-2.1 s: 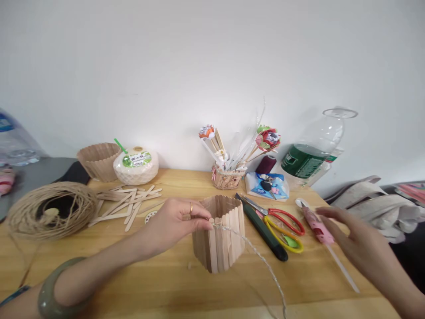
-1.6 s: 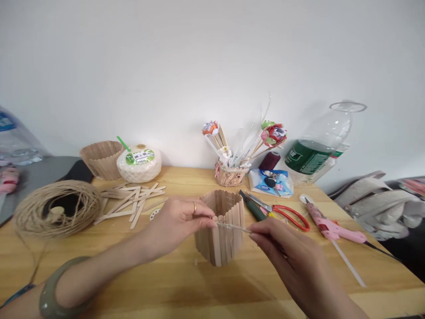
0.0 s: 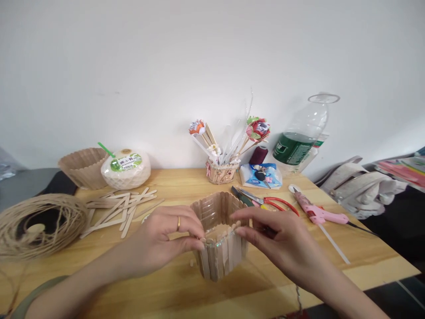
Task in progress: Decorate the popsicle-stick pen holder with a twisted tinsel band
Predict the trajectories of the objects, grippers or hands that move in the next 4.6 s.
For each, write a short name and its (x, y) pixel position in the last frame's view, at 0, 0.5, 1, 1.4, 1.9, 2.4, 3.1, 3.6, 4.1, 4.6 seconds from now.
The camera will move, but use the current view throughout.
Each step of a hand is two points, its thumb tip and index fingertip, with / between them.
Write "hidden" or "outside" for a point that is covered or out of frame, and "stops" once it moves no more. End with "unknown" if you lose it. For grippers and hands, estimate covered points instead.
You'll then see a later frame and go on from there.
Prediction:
popsicle-stick pen holder: (220, 236) (224, 249) (218, 246) (220, 244) (213, 225) (212, 220) (211, 245) (210, 239) stops
twisted tinsel band: (224, 236) (224, 231) (221, 232) (219, 231) (216, 230) (215, 231) (213, 222) (217, 222) (220, 228) (218, 224)
left hand: (205, 243)/(207, 250) (201, 216)/(211, 229) (214, 238)/(215, 235) (210, 234)/(212, 241) (215, 236)/(212, 238) (211, 237)/(210, 241) (210, 240)/(211, 235) (206, 234)/(208, 229) (207, 233)/(207, 235) (199, 196)/(212, 208)
right hand: (238, 226)/(232, 221) (235, 223)/(236, 229) (227, 225)/(229, 232) (225, 224)/(228, 234) (222, 227)/(221, 230) (224, 230)/(221, 228) (220, 220)/(217, 219) (229, 217)/(224, 215) (230, 223)/(230, 229) (227, 217)/(232, 228)

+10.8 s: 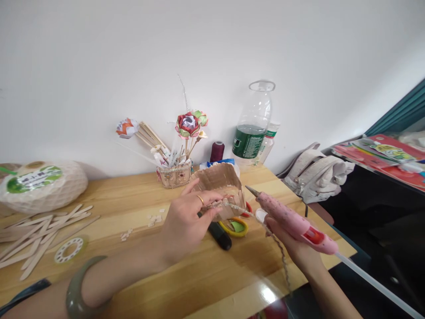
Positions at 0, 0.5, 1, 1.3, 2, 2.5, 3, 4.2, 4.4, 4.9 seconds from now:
popsicle-stick pen holder: (219, 190) (188, 190) (170, 199) (150, 224) (132, 234) (132, 238) (128, 242) (96, 289) (94, 285) (117, 237)
twisted tinsel band: (249, 214) (233, 233) (211, 233) (192, 235) (148, 222) (148, 223) (147, 226) (126, 254) (122, 255) (118, 269)
pink hot glue gun: hidden (320, 224) (271, 206) (256, 201) (227, 206) stops
left hand: (218, 205)/(223, 199) (178, 206)/(184, 200) (161, 207)/(164, 202) (143, 213)/(148, 205) (130, 225)/(140, 213) (128, 232)/(141, 220) (121, 238)/(138, 226) (85, 274)/(125, 248) (99, 230)/(122, 249) (101, 279)/(100, 281)

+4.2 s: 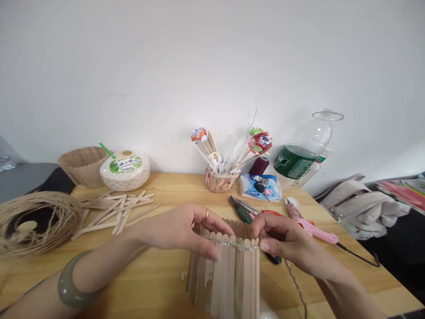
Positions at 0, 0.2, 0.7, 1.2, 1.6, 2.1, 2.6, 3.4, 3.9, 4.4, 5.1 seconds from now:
popsicle-stick pen holder: (225, 269) (218, 266) (223, 231) (232, 213) (241, 207) (244, 211) (232, 214) (216, 265) (220, 217) (225, 212) (231, 218)
twisted tinsel band: (242, 247) (235, 247) (234, 258) (235, 249) (242, 241) (244, 244) (234, 253) (239, 247) (236, 244) (259, 278) (255, 280)
left hand: (224, 256)/(235, 242) (224, 223)/(229, 243) (223, 263)/(223, 264) (219, 274)/(232, 241) (212, 212)/(217, 216) (228, 234)/(233, 223) (231, 244)/(233, 253) (228, 264)/(234, 251) (228, 237)/(238, 233) (225, 231)/(231, 229) (226, 234)/(237, 234)
right hand: (255, 242)/(255, 243) (246, 243)/(248, 244) (239, 250)/(243, 257) (247, 244)/(244, 251) (258, 238)/(254, 244) (257, 244)/(254, 248) (242, 250)/(238, 249) (239, 243)/(234, 230) (251, 261)/(242, 265) (294, 255)/(280, 242) (322, 236)/(322, 235)

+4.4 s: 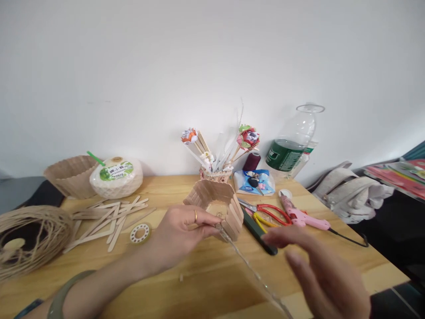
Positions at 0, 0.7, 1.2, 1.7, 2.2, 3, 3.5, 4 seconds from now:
popsicle-stick pen holder: (216, 209) (222, 214) (225, 214) (244, 214) (255, 217) (254, 220) (253, 220) (257, 223)
twisted tinsel band: (251, 269) (248, 271) (250, 271) (275, 272) (294, 276) (293, 277) (291, 278) (292, 284)
pink hot glue gun: (297, 216) (306, 219) (314, 237) (332, 278) (331, 285) (330, 287) (334, 286) (343, 287)
left hand: (217, 227)/(223, 225) (219, 230)/(229, 229) (223, 231)/(232, 230) (246, 236)/(256, 235) (261, 239)/(270, 237) (260, 240)/(272, 237) (259, 240)/(268, 238) (259, 244)/(271, 243)
right hand: (283, 243)/(270, 232) (314, 224)/(314, 222) unknown

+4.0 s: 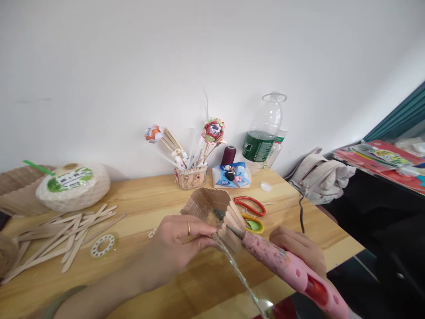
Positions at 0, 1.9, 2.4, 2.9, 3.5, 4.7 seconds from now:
popsicle-stick pen holder: (214, 218) (196, 217) (186, 220) (186, 232) (189, 240) (182, 270)
twisted tinsel band: (242, 277) (217, 270) (203, 234) (203, 222) (201, 230) (192, 244)
pink hot glue gun: (292, 270) hidden (264, 213) stops
left hand: (216, 240)/(226, 237) (190, 227)/(197, 226) (187, 225)/(196, 222) (184, 233)/(190, 229) (181, 244)/(188, 241) (158, 220)/(178, 239)

